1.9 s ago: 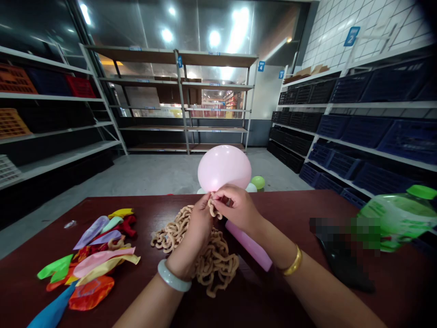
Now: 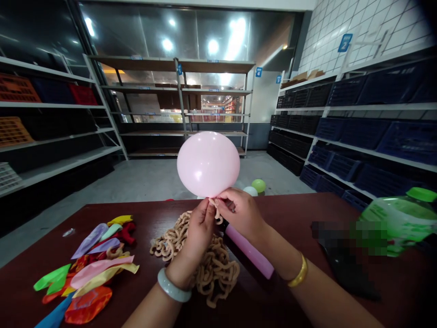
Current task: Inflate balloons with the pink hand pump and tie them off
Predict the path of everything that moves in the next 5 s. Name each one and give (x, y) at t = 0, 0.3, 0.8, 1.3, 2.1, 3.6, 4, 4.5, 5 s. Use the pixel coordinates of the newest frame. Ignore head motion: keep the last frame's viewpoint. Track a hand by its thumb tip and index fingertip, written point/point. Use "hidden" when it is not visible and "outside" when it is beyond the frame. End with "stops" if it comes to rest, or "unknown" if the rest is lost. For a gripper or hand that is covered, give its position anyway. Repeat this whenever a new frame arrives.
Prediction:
inflated pale pink balloon: (208, 164) (207, 161) (206, 164) (190, 162) (200, 165) (188, 181) (191, 178) (184, 180) (187, 172)
short tan tie: (217, 212) (215, 209) (219, 212) (217, 206) (219, 214) (209, 206) (206, 210) (207, 206) (201, 213)
left hand: (216, 202)/(222, 202) (215, 203)/(221, 204) (220, 205)/(222, 213) (219, 203)/(221, 209) (220, 203)/(217, 212) (211, 200)/(208, 199) (206, 201)/(201, 203) (209, 198)/(205, 200) (202, 196)/(201, 200)
right hand: (217, 201)/(216, 202) (215, 202)/(213, 201) (218, 204)/(223, 205) (225, 197)/(224, 200) (223, 195)/(227, 206) (211, 211)/(211, 218) (210, 219)/(214, 226) (210, 216)/(215, 223) (206, 227)/(210, 234)

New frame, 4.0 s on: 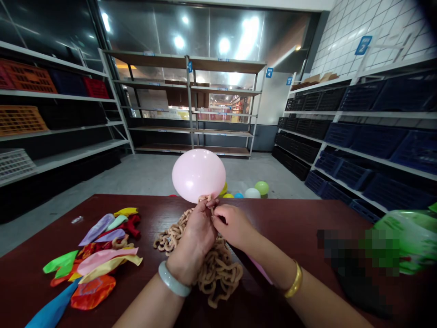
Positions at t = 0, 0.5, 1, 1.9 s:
inflated pale pink balloon: (199, 175) (192, 176) (196, 168) (212, 171)
short tan tie: (212, 208) (214, 205) (207, 211) (229, 198)
left hand: (212, 199)/(208, 201) (216, 196)/(212, 198) (209, 194)/(207, 197) (230, 202)/(229, 213)
right hand: (215, 217)/(219, 225) (216, 214)/(221, 222) (211, 225)/(215, 233) (237, 190)/(235, 195)

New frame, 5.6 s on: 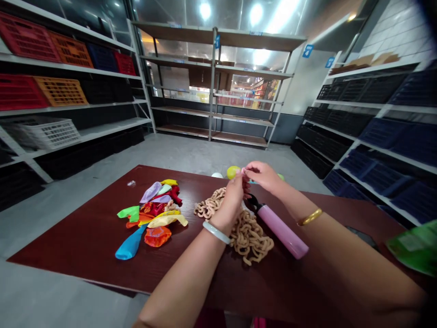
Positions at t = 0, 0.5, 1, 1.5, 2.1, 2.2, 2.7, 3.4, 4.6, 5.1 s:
pink balloon: (244, 172) (248, 181) (220, 171) (225, 173) (234, 171) (235, 171) (236, 167) (236, 170) (218, 162) (227, 166)
pink hand pump: (277, 226) (277, 226) (274, 204) (269, 210) (268, 209) (269, 209) (268, 209) (270, 210) (272, 204) (273, 203)
left hand: (243, 170)/(251, 180) (249, 178)/(252, 178) (224, 170)/(227, 166) (229, 170)/(232, 168) (240, 169)/(242, 171) (243, 170)/(243, 172) (241, 168)/(247, 169) (250, 171)/(253, 175) (240, 169)/(237, 173) (249, 172)/(246, 178)
right hand: (238, 177)/(238, 178) (265, 194)/(268, 192) (270, 212)/(274, 205) (262, 216)/(266, 208) (261, 214)/(262, 203) (261, 213)/(261, 203) (261, 212)/(261, 202) (264, 212)/(260, 204) (266, 210)/(270, 201) (268, 206)/(272, 200)

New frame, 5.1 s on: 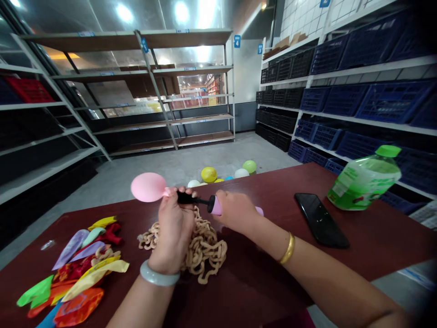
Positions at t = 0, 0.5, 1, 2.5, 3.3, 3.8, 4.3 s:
pink balloon: (149, 187) (138, 188) (159, 185) (110, 181) (99, 186) (157, 185) (99, 188)
left hand: (176, 185)/(175, 192) (164, 184)/(165, 191) (191, 188)/(190, 192) (143, 183)/(149, 188) (146, 183)/(146, 188) (194, 191)/(194, 196) (150, 184)/(148, 189)
right hand: (216, 210)/(220, 201) (223, 211)/(226, 202) (216, 212)/(221, 204) (222, 217)/(227, 206) (220, 210)/(225, 201) (218, 212)/(224, 203) (223, 206)/(228, 197)

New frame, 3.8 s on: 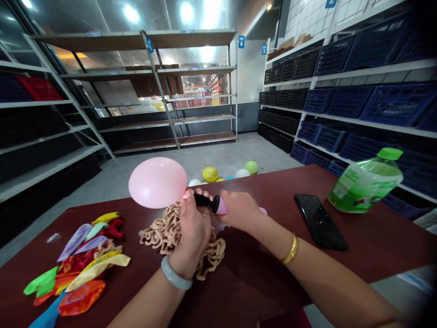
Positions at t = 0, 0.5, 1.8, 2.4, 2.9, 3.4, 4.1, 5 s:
pink balloon: (158, 182) (102, 184) (141, 179) (96, 187) (151, 176) (98, 185) (136, 176) (141, 180)
left hand: (194, 189)/(193, 194) (151, 181)/(149, 187) (181, 188)/(180, 192) (154, 184)/(151, 188) (194, 191)/(194, 195) (151, 184)/(150, 189) (180, 187)/(178, 191) (192, 191)/(190, 196)

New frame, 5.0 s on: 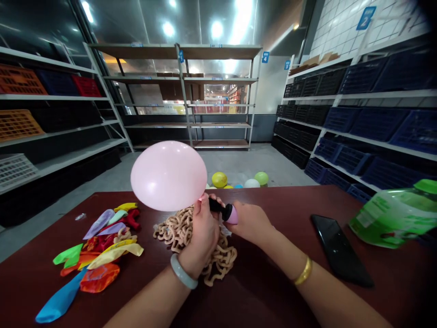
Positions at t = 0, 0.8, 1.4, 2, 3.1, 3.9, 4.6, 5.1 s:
pink balloon: (169, 176) (167, 176) (124, 179) (166, 172) (170, 176) (168, 169) (179, 162) (177, 171)
left hand: (211, 194)/(208, 198) (206, 192)/(205, 196) (177, 183)/(172, 188) (212, 196)/(209, 200) (212, 195)/(209, 198) (208, 192)/(209, 194) (211, 190)/(211, 191) (212, 192)/(210, 192)

